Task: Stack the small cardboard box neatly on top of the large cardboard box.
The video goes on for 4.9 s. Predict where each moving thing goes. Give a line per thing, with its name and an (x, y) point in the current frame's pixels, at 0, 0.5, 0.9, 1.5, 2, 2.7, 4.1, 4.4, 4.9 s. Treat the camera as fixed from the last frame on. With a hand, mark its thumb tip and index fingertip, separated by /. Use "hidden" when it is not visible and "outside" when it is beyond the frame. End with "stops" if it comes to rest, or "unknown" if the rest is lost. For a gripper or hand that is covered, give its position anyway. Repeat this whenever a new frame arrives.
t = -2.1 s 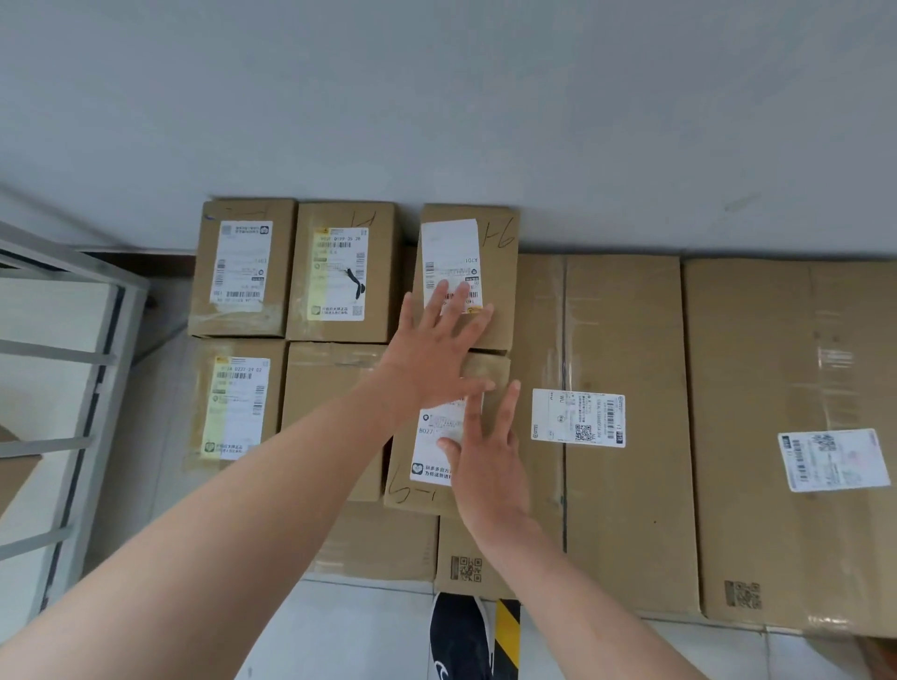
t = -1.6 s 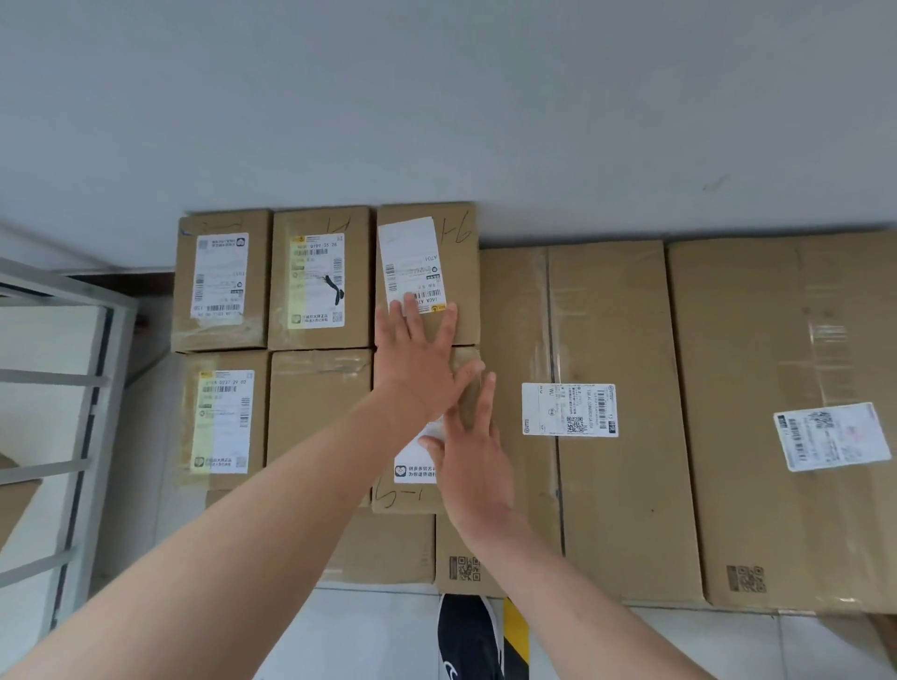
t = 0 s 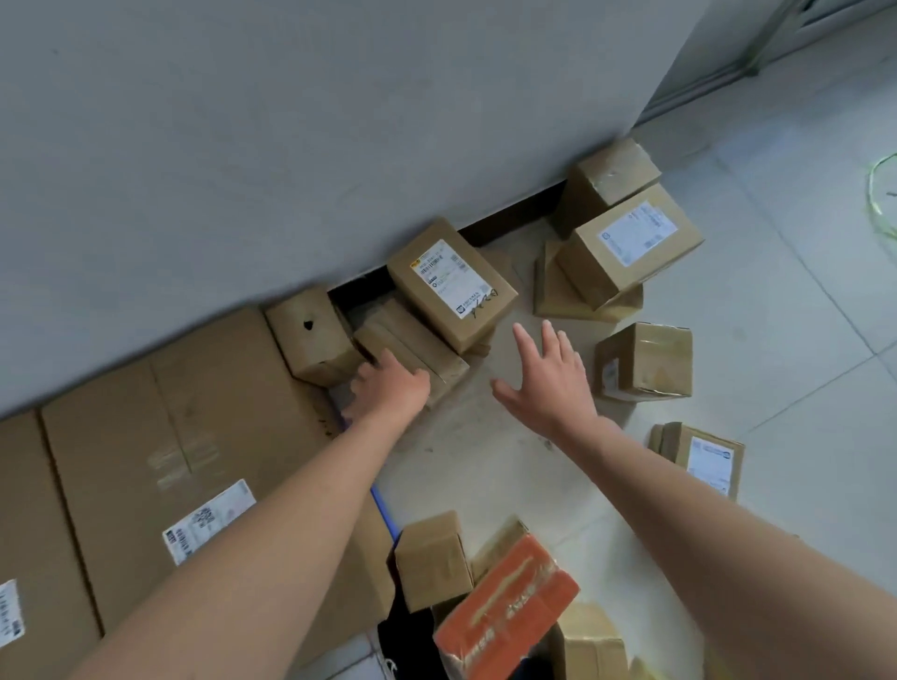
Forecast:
cardboard box with yellow-and-black-cornered label: (411, 348) (402, 342) (397, 353) (67, 483) outside outside hidden hidden hidden
labelled cardboard box with scribble under label: (451, 283) (445, 290) (496, 340) (234, 423) outside outside hidden hidden hidden
left hand: (415, 370)/(383, 356) (425, 346)/(380, 343) (438, 341)/(377, 341) (76, 467)/outside outside outside (434, 482)/(425, 418) (554, 387)/(536, 335) (540, 277)/(511, 237)
right hand: (495, 378)/(521, 322) (436, 350)/(468, 285) (476, 384)/(521, 317) (181, 527)/(309, 371) outside outside (738, 588)/(779, 505) (841, 543)/(874, 473) (658, 271)/(711, 265)

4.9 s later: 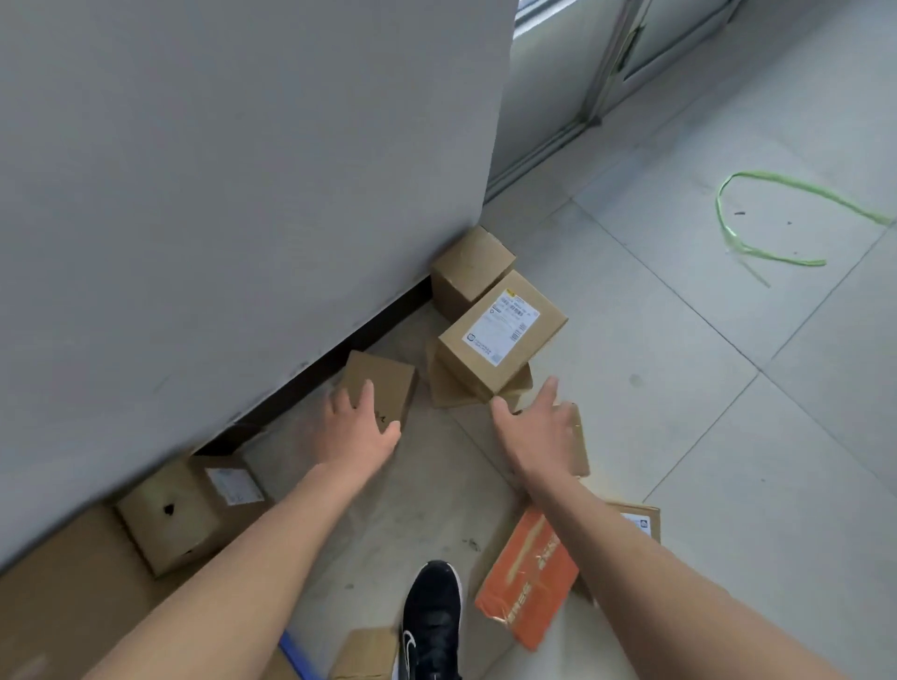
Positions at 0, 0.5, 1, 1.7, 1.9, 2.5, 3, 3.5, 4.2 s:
cardboard box marked 2612: (376, 390) (373, 404) (358, 430) outside outside outside outside outside outside
cardboard box with yellow-cornered label: (500, 332) (513, 318) (490, 389) outside outside outside outside outside outside
left hand: (396, 417)/(362, 376) (408, 412)/(352, 364) (403, 432)/(322, 388) outside outside outside outside outside outside
right hand: (502, 398)/(556, 373) (451, 320)/(512, 310) (435, 444)/(495, 385) outside outside outside outside outside outside

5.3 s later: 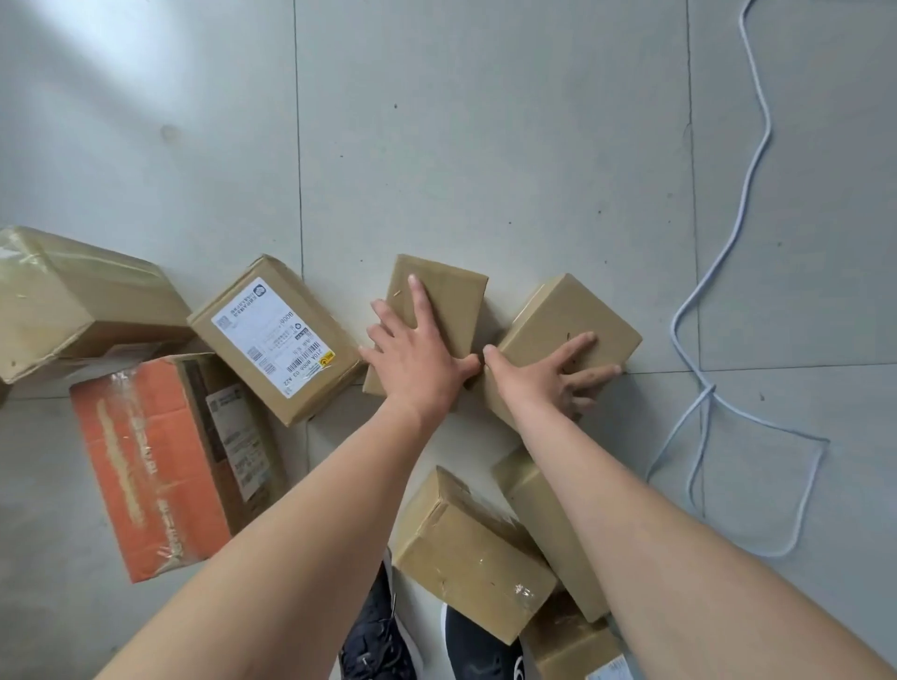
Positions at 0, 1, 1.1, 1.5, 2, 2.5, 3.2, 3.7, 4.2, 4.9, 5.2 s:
plain narrow cardboard box: (428, 322) outside outside outside outside outside stops
cardboard box marked 2615: (563, 348) hidden hidden outside outside outside outside stops
cardboard box with clear-taped seam: (472, 554) (472, 554) (472, 554) (472, 554) (472, 554) (472, 554) (472, 554) (472, 554) (467, 547) (282, 668) outside
plain wide cardboard box: (556, 530) (556, 530) (556, 530) (556, 530) (556, 530) (556, 530) (556, 530) (556, 530) (598, 515) (505, 603) outside

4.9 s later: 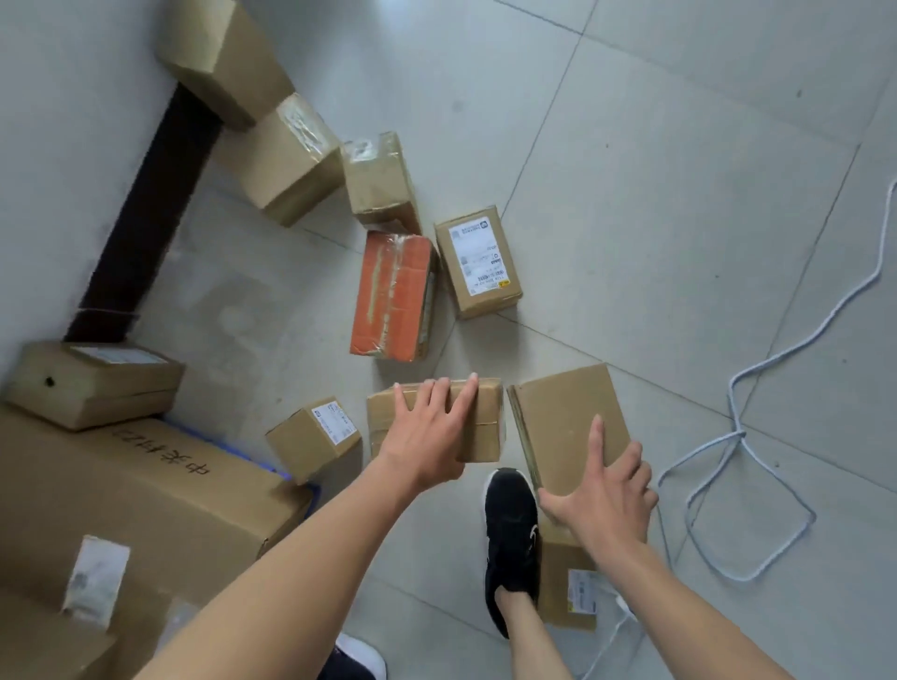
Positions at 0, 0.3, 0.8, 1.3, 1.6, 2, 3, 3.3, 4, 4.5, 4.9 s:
cardboard box with clear-taped seam: (435, 419) (206, 419) outside outside outside outside stops
plain wide cardboard box: (575, 437) (342, 393) (23, 540) outside outside outside stops
taped cardboard box with small blue-white label: (380, 182) (380, 182) (380, 182) (380, 182) (380, 182) (380, 182) (380, 182) (384, 177) (114, 256) outside outside
small cardboard box with large white label: (478, 261) (478, 261) (478, 261) (478, 261) (478, 261) (478, 261) (478, 261) (474, 254) (375, 260) (36, 523) (61, 529)
left hand: (463, 459)/(470, 369) (237, 453)/(185, 347) outside outside outside outside (366, 188)/(316, 155) (410, 160)/(340, 135) (100, 255)/outside outside outside
right hand: (531, 484)/(609, 414) (314, 467)/(371, 366) (4, 628)/(27, 501) outside outside (34, 613)/(27, 547) (461, 272)/(494, 227) (445, 288)/(488, 231) (339, 336)/(378, 219) (1, 611)/(17, 484) (38, 570)/(30, 494)

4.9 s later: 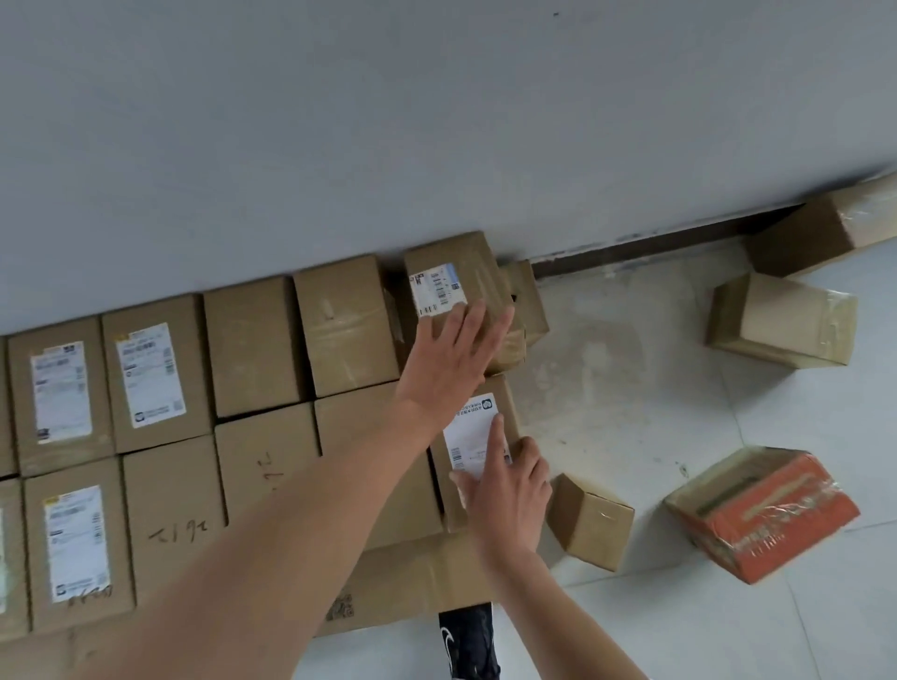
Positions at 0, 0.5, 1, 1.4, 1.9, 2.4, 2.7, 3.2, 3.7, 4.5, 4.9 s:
taped cardboard box with small blue-white label: (461, 297) (443, 298) (433, 302) stops
tiny cardboard box with centre seam: (590, 522) (590, 522) (590, 522) (590, 522) (592, 530) (647, 484) (630, 561) outside (237, 634) (252, 635) (252, 635)
orange cardboard box: (764, 512) (764, 512) (764, 512) (764, 512) (789, 488) (805, 510) (779, 570) (548, 658) (418, 571) (455, 565) (455, 565)
left hand: (469, 384)/(497, 305) (503, 342)/(504, 294) (573, 333)/(558, 290) (647, 468)/(625, 423) (627, 512)/(604, 482) (677, 501)/(661, 457) (668, 596)/(652, 520) outside outside/(245, 635) outside/(282, 607) outside/(519, 591)
right hand: (454, 464)/(507, 413) (444, 454)/(497, 389) (577, 410)/(602, 365) (722, 475)/(760, 450) (719, 482)/(782, 479) (763, 551)/(809, 514) (741, 679)/(783, 601) outside (455, 647)/(393, 576) (421, 678)/(396, 587) outside/(625, 613)

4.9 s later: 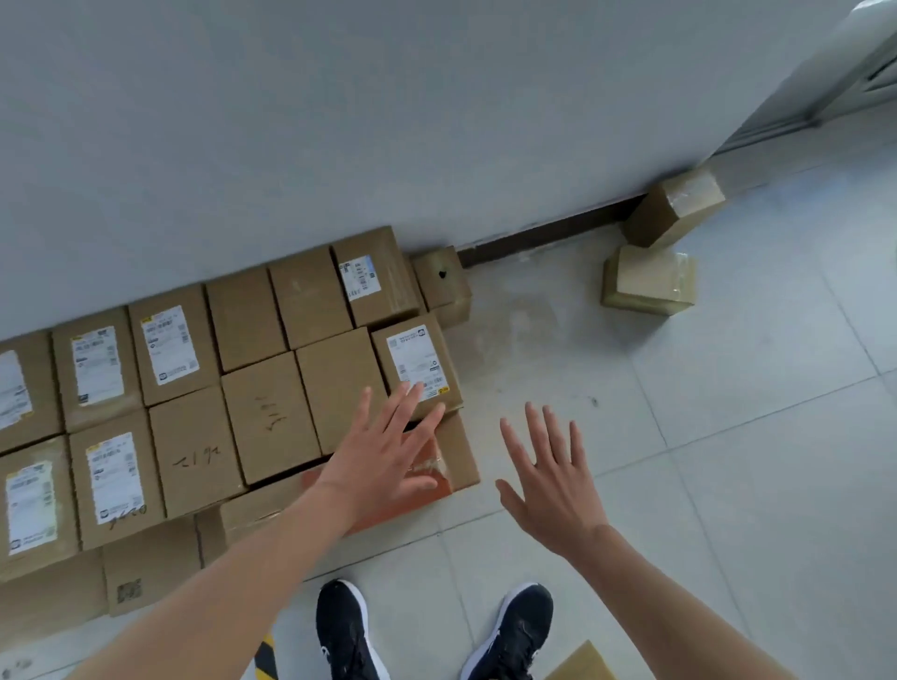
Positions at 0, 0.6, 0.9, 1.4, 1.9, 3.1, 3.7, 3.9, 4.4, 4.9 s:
cardboard box with yellowish tape on one end: (649, 279) (649, 279) (649, 279) (649, 285) (640, 300) outside outside outside outside (37, 624)
cardboard box with white label and taped ends: (674, 208) (674, 208) (674, 208) (663, 205) (681, 233) (184, 550) (98, 573) (121, 612) (181, 567) (202, 559)
left hand: (440, 479)/(436, 400) (684, 314)/(685, 251) (668, 285)/(668, 245) (665, 300)/(685, 245) (661, 318)/(679, 250) outside outside outside outside (39, 679)/(22, 581)
right hand: (500, 480)/(510, 425) (731, 315)/(746, 271) (712, 247)/(725, 217) (666, 205)/(690, 163) (688, 237)/(705, 186) (199, 658)/(120, 555) (74, 675)/(23, 591) outside/(57, 625) (180, 616)/(134, 569) (201, 616)/(160, 557)

